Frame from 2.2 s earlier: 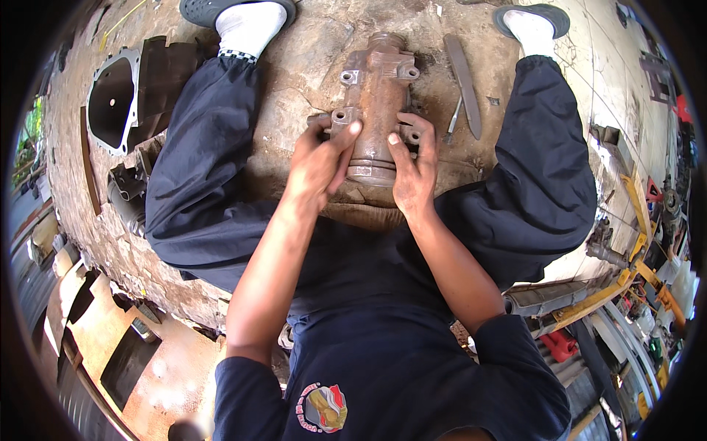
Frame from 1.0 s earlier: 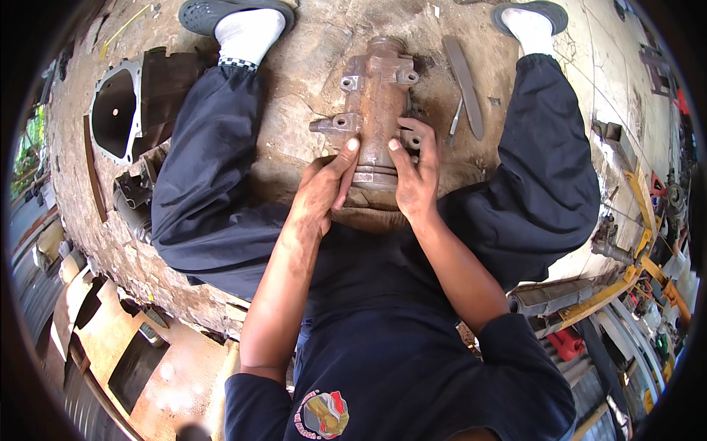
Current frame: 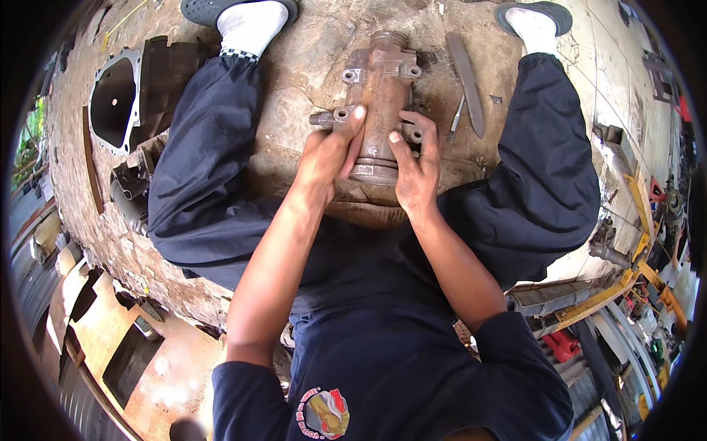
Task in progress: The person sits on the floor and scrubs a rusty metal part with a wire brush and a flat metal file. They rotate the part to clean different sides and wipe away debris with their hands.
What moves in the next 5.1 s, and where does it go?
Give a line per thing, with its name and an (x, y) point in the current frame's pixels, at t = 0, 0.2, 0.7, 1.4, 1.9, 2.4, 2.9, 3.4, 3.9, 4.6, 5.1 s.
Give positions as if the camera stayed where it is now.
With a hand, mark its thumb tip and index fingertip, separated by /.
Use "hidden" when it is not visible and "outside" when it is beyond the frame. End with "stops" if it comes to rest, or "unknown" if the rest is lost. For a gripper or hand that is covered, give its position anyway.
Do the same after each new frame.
folded reddish-brown sandpaper: (353, 150) (354, 150) (351, 161) (353, 155) (353, 146) (359, 129) (360, 120) (359, 132) (354, 143) (356, 128) (343, 143)
left hand: (361, 111)/(361, 146) (362, 111)/(358, 150) (363, 120)/(348, 139) (366, 114)/(335, 125) (362, 105)/(325, 117) (366, 93)/(323, 105) (372, 87)/(322, 97) (372, 99)/(329, 113) (369, 108)/(332, 117) (368, 93)/(325, 103) (354, 103)/(319, 116)

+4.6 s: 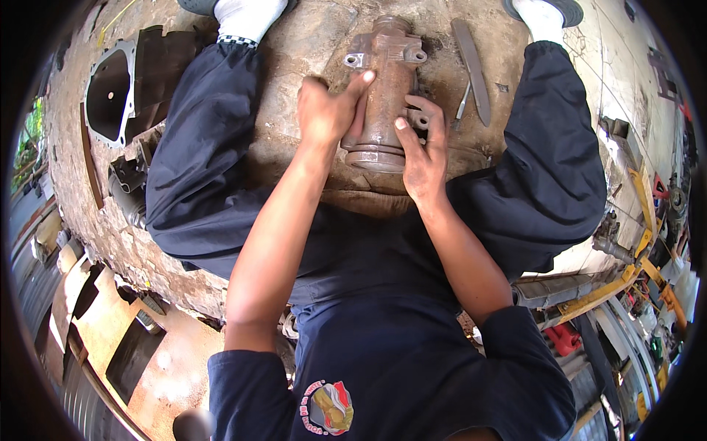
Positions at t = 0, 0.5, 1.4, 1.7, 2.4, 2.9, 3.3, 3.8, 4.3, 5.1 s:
folded reddish-brown sandpaper: (358, 115) (345, 130) (325, 134) (350, 144) (398, 125) (397, 114) (390, 91) (390, 90) (398, 87) (396, 99)
left hand: (370, 78)/(326, 90) (356, 89)/(320, 103) (300, 102)/(309, 104) (333, 109)/(329, 97) (411, 169)/(343, 133) (406, 156)/(353, 127) (413, 158)/(355, 131) stops
right hand: (396, 121)/(409, 100) (396, 122)/(409, 100) (405, 121)/(417, 103) (429, 135)/(446, 107) (390, 124)/(389, 111) (385, 113)/(383, 103) (383, 97)/(383, 86) (379, 103)/(384, 94) (382, 97)/(384, 89) (376, 106)/(382, 97)

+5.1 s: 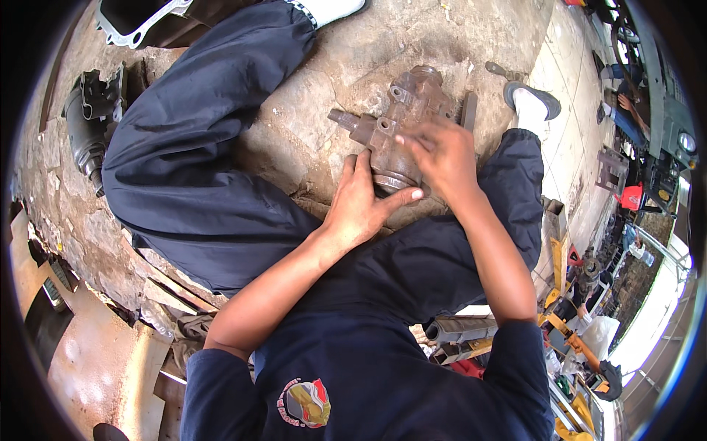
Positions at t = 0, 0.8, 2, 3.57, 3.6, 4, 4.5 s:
folded reddish-brown sandpaper: (419, 140) (422, 118) (411, 111) (401, 126) (403, 123) (397, 120) (441, 137)
left hand: (419, 196)/(361, 150) (418, 198)/(360, 151) (417, 197)/(360, 152) (417, 199)/(362, 149) (417, 199)/(362, 149) (420, 201)/(365, 151) (403, 190)/(352, 138)
right hand: (400, 139)/(405, 132) (402, 119)/(411, 113) (398, 111)/(402, 106) (403, 126)/(387, 114) (403, 129)/(388, 117) (406, 124)/(387, 112) (448, 146)/(453, 126)

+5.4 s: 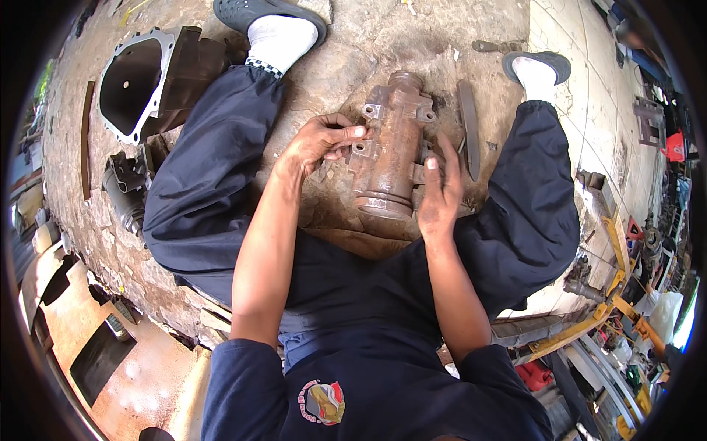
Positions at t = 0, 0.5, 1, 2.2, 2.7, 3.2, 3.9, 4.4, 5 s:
folded reddish-brown sandpaper: (360, 133) (369, 135) (357, 135) (373, 132) (375, 136) (363, 133) (374, 137) (378, 140) (383, 142)
left hand: (364, 127)/(360, 132) (379, 140)/(361, 137) (369, 143)/(346, 135) (384, 136)/(366, 139) (384, 143)/(371, 143) (366, 128)/(353, 134) (384, 137)/(379, 136) (385, 137)/(382, 131) (392, 139)/(381, 131)

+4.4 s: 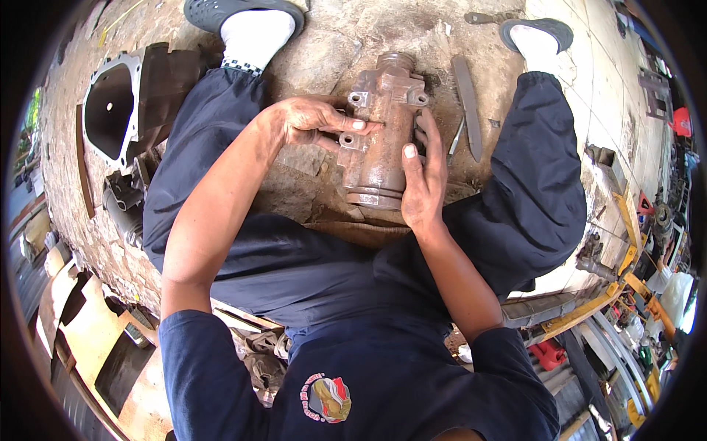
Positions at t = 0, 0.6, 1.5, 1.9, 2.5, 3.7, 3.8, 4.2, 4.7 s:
folded reddish-brown sandpaper: (368, 127) (374, 128) (370, 115) (368, 121) (368, 97) (361, 102) (361, 98) (364, 107) (358, 99)
left hand: (373, 124)/(373, 115) (382, 125)/(373, 115) (374, 114)/(369, 114) (365, 114)/(360, 120) (371, 101)/(364, 108) (352, 110)/(336, 121) (353, 105)/(341, 121) (360, 106)/(345, 121) (352, 106)/(338, 124)
right hand: (407, 145)/(427, 112) (407, 143)/(425, 112) (405, 144)/(420, 111) (401, 144)/(418, 112) (397, 144)/(418, 113) (397, 146)/(411, 116) (396, 146)/(412, 117) (394, 148)/(413, 116) (395, 145)/(418, 112)

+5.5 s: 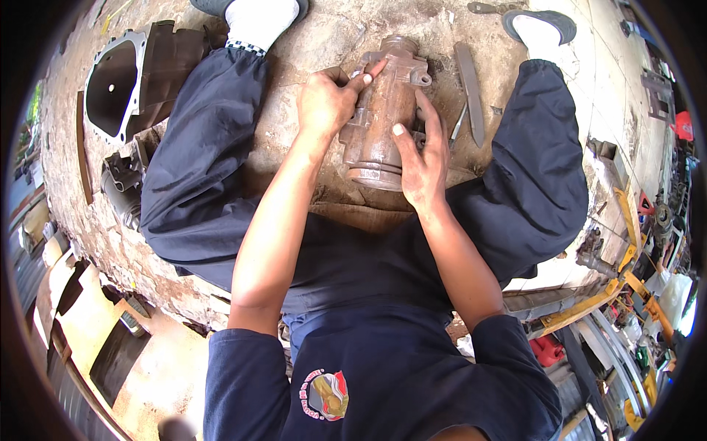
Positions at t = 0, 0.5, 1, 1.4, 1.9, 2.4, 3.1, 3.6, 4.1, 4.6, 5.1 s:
folded reddish-brown sandpaper: (372, 72) (367, 86) (363, 76) (327, 76) (349, 74) (365, 96) (365, 102) (365, 84) (365, 97) (368, 98) hidden
left hand: (372, 79)/(348, 95) (369, 94)/(342, 107) (361, 88)/(336, 101) (316, 90)/(311, 106) (345, 85)/(340, 76) (365, 114)/(368, 91) (370, 125)/(366, 106) (368, 105)/(359, 91) (368, 112)/(367, 101) (373, 113)/(373, 99) (410, 104)/(399, 99)

